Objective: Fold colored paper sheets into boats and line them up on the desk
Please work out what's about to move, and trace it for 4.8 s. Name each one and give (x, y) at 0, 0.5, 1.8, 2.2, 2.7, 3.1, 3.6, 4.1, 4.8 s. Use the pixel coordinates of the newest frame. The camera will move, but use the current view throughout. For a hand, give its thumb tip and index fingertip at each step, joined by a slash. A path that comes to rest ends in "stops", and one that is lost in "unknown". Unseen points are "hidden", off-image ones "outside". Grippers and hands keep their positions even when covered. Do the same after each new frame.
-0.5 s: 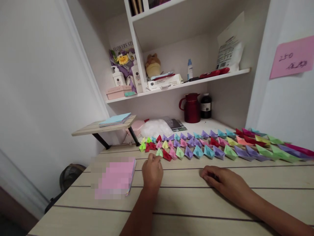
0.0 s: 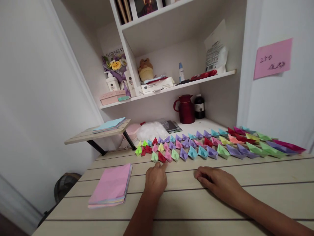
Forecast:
left hand: (162, 173)/(168, 163) (161, 173)/(166, 169) (154, 164)/(154, 161) (154, 164)/(154, 161) (151, 163)/(150, 158) (164, 170)/(168, 168) (171, 175)/(175, 171) (140, 184)/(147, 174) (119, 198)/(121, 183)

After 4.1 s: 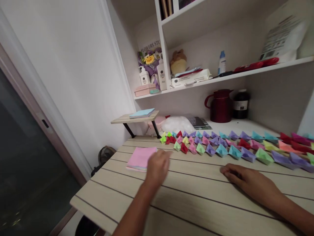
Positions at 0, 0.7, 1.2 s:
left hand: (167, 160)/(173, 155) (148, 167)/(149, 158) (149, 171)/(150, 160)

